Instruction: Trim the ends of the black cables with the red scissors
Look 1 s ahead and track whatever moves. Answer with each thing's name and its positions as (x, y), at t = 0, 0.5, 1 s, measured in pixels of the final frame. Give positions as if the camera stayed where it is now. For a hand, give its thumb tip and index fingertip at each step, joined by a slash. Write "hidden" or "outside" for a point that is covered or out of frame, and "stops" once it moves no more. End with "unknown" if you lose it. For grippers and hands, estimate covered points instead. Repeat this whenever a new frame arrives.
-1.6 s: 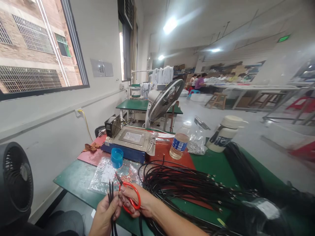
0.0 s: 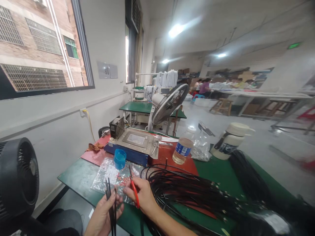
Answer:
red scissors: (134, 187) (117, 209) (127, 154)
small bunch of black cables: (111, 206) (110, 209) (100, 185)
left hand: (118, 193)/(117, 191) (115, 192)/(117, 193) (102, 182)/(106, 186)
right hand: (123, 188)/(127, 195) (119, 210)/(116, 208) (122, 152)/(125, 156)

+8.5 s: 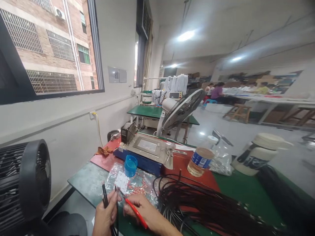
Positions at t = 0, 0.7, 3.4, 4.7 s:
red scissors: (132, 207) (131, 207) (150, 184) (135, 206)
small bunch of black cables: (107, 206) (107, 208) (119, 204) (110, 208)
left hand: (117, 192)/(120, 196) (120, 195)/(120, 202) (131, 199)/(130, 210) (123, 191)/(120, 189)
right hand: (123, 207)/(127, 218) (123, 209)/(126, 219) (142, 186)/(140, 188) (129, 211)/(141, 213)

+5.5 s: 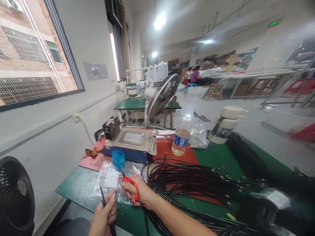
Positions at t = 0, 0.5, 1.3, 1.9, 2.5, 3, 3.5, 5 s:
red scissors: (129, 184) (126, 191) (127, 189) (126, 190) (126, 191) (126, 193) (127, 190) (126, 189)
small bunch of black cables: (106, 209) (109, 212) (110, 212) (110, 213) (109, 214) (109, 213) (109, 213) (110, 216)
left hand: (116, 192)/(119, 192) (117, 195)/(119, 207) (118, 194)/(122, 203) (117, 193)/(121, 199) (116, 194)/(119, 198) (115, 195)/(119, 202) (114, 195)/(120, 207) (119, 201)/(122, 215)
right hand: (120, 184)/(125, 194) (117, 195)/(125, 199) (119, 188)/(124, 200) (118, 188)/(123, 200) (117, 191)/(123, 201) (116, 192)/(123, 202) (118, 189)/(122, 201) (118, 191)/(121, 196)

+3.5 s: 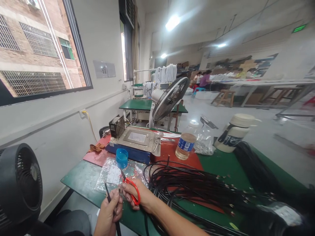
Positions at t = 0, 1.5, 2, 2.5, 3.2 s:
red scissors: (130, 186) (129, 185) (125, 200) (123, 204) (129, 154)
small bunch of black cables: (111, 205) (113, 208) (111, 214) (114, 211) (109, 187)
left hand: (118, 189)/(122, 201) (122, 195)/(124, 209) (116, 191)/(119, 192) (116, 187)/(121, 190) (111, 178)/(117, 178)
right hand: (122, 184)/(125, 195) (121, 186)/(123, 191) (119, 199)/(120, 200) (123, 201)/(122, 203) (123, 153)/(125, 157)

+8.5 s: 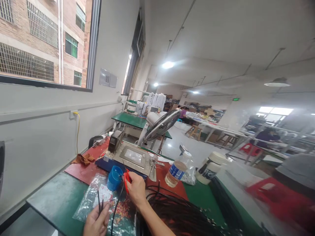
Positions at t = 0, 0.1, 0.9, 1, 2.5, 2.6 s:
red scissors: (127, 179) (127, 184) (122, 220) (120, 221) (120, 233) (118, 231)
small bunch of black cables: (100, 207) (98, 208) (90, 235) (89, 235) outside outside
left hand: (108, 204)/(112, 204) (108, 204)/(111, 204) (105, 218)/(102, 214) (105, 219)/(102, 216) (105, 222)/(101, 223) (104, 222)/(101, 225)
right hand: (126, 176)/(127, 184) (127, 181)/(128, 189) (115, 220)/(122, 220) (118, 219)/(121, 218) (119, 229)/(122, 231) (116, 233)/(120, 227)

